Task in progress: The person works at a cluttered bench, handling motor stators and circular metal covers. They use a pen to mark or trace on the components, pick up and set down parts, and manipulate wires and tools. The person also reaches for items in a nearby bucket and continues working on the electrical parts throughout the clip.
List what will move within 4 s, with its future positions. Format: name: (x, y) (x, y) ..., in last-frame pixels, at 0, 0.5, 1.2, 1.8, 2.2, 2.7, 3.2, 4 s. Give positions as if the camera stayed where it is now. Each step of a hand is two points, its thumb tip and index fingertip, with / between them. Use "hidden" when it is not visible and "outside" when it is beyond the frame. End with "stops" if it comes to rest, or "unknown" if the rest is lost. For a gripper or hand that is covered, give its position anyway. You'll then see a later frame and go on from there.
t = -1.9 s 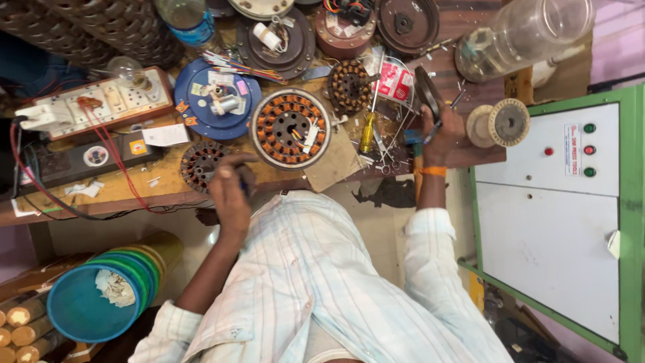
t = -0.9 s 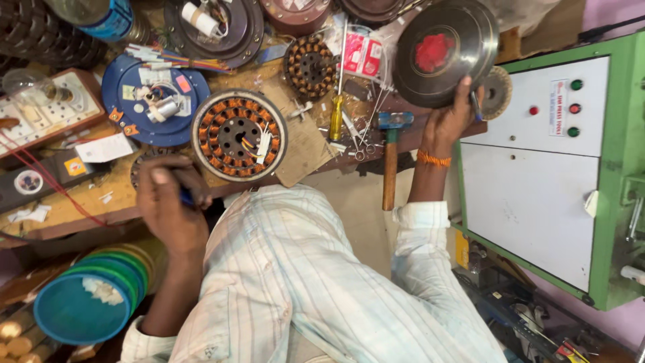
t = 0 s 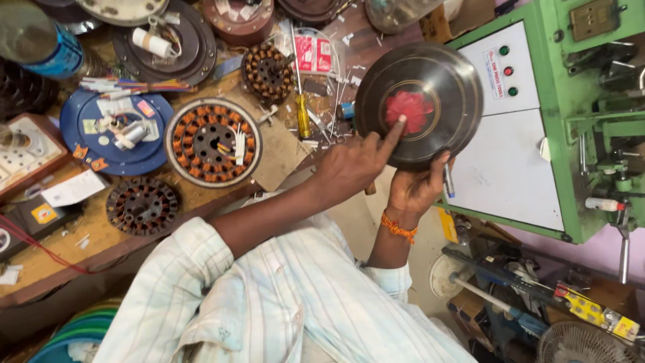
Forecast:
dark brown fan cover with red centre: (418, 106) (427, 121) (411, 132) (415, 144) (416, 146) (429, 150) (429, 147) (403, 130)
grey pen with blue end: (447, 179) hidden hidden (429, 211) (431, 214) (439, 224) (435, 215) (428, 200)
left hand: (374, 170)/(398, 117) (382, 182)/(421, 143) (387, 182)/(398, 140) (382, 192)/(402, 159) (379, 185)/(398, 153) (373, 181)/(411, 163) (376, 188)/(420, 183) (367, 167)/(413, 155)
right hand: (448, 155)/(451, 135) (454, 171)/(446, 144) (443, 175)/(435, 145) (440, 187)/(438, 160) (441, 191)/(438, 165) (451, 200)/(448, 175) (454, 197)/(450, 173) (433, 178)/(430, 151)

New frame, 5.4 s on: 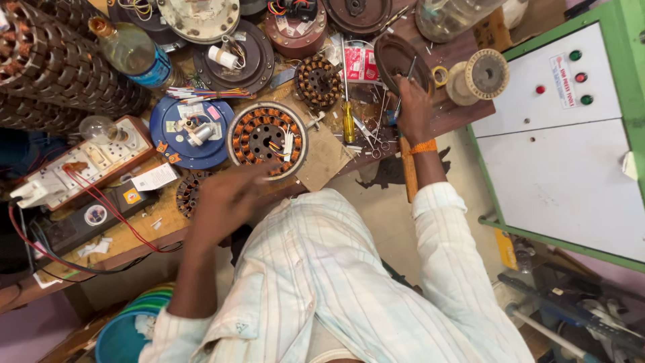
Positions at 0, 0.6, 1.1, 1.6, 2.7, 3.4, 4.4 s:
dark brown fan cover with red centre: (402, 67) (392, 76) (376, 80) stops
grey fan cover with centre hole: (356, 10) outside outside hidden (248, 142) stops
grey pen with blue end: (405, 86) (433, 91) (359, 40) hidden (348, 103) (371, 118) (341, 145)
left hand: (262, 185)/(273, 164) (214, 182)/(217, 172) (216, 198)/(215, 187) (228, 182)/(226, 166) (243, 152)/(234, 133) (236, 144)/(221, 122) (241, 148)/(221, 128)
right hand: (389, 89)/(397, 75) (415, 75)/(421, 63) (350, 25)/(349, 4) unknown

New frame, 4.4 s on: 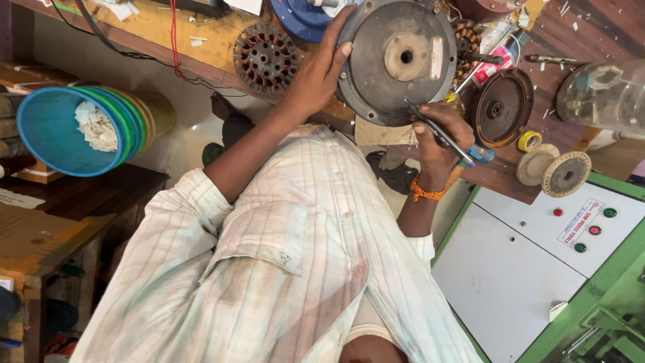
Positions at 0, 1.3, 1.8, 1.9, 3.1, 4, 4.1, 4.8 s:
grey fan cover with centre hole: (397, 61) (395, 64) (400, 50) (401, 48) (414, 50) stops
grey pen with blue end: (440, 134) (447, 140) (466, 76) (441, 50) (449, 29) (439, 33) stops
left hand: (348, 48)/(347, 9) (357, 77)/(336, 22) (365, 74)/(344, 12) (373, 72)/(350, 5) (387, 82)/(368, 10) (382, 83)/(364, 14) stops
right hand: (417, 121)/(426, 106) (425, 118)/(431, 111) (427, 70)/(426, 52) (405, 48)/(410, 31) (401, 39)/(410, 33) (399, 42)/(405, 35) stops

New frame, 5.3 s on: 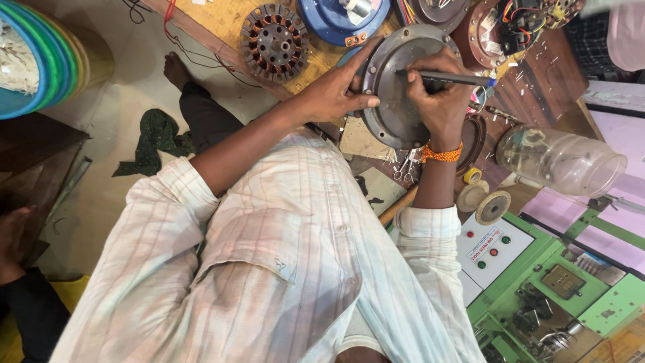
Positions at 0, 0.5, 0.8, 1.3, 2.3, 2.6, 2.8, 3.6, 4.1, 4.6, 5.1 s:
grey pen with blue end: (446, 77) (447, 73) (445, 71) (448, 74) (449, 64) (468, 98) (461, 99) (437, 99) (443, 100) stops
right hand: (412, 71)/(415, 67) (412, 68)/(415, 63) (411, 66)/(415, 62) (417, 67)/(422, 63) (417, 59)/(424, 56) (433, 80)/(439, 75) (419, 87)/(426, 84) (401, 88)/(407, 86) (404, 90)/(411, 88) stops

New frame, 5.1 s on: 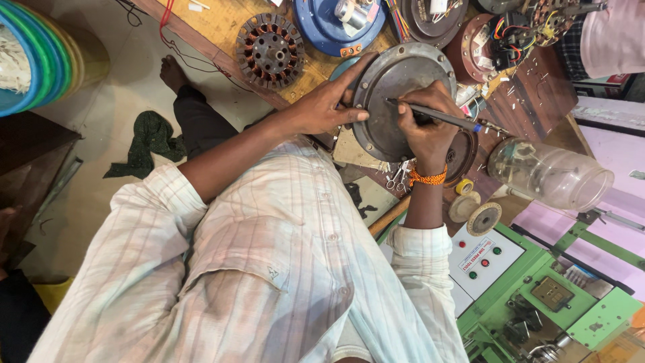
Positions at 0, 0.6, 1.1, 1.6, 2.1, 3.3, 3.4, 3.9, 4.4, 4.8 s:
grey pen with blue end: (435, 114) (433, 114) (434, 113) (432, 115) (439, 112) (442, 110) (444, 109) (449, 105) (450, 110) (451, 113)
right hand: (398, 101)/(405, 100) (395, 101)/(403, 100) (396, 101)/(403, 100) (399, 101)/(404, 98) (403, 96)/(409, 96) (410, 95)/(414, 91) (411, 95)/(416, 91) (417, 93)/(422, 90) stops

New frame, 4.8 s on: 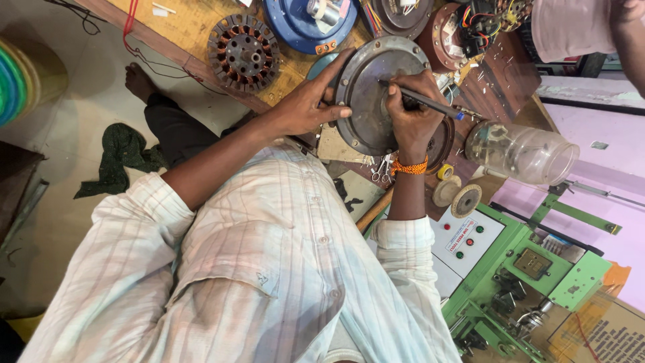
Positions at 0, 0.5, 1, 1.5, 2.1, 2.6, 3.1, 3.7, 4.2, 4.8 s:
grey pen with blue end: (423, 100) (450, 105) (427, 96) (417, 94) (420, 95) (428, 91) (423, 87) (424, 85) (429, 82) (436, 100)
left hand: (351, 114)/(348, 49) (353, 114)/(349, 48) (346, 114)/(342, 50) (344, 114)/(338, 50) (341, 114)/(337, 51) (345, 111)/(340, 47) (344, 111)/(339, 48) (342, 111)/(337, 47) (342, 111)/(337, 46) (335, 106)/(336, 39)
right hand: (391, 85)/(395, 81) (414, 83)/(418, 80) (394, 83)/(399, 79) (382, 80)/(388, 77) (385, 80)/(391, 78) (396, 74)/(401, 70) (393, 74)/(398, 70) (394, 72)/(398, 68) (397, 69)/(400, 66) (421, 78)/(428, 71)

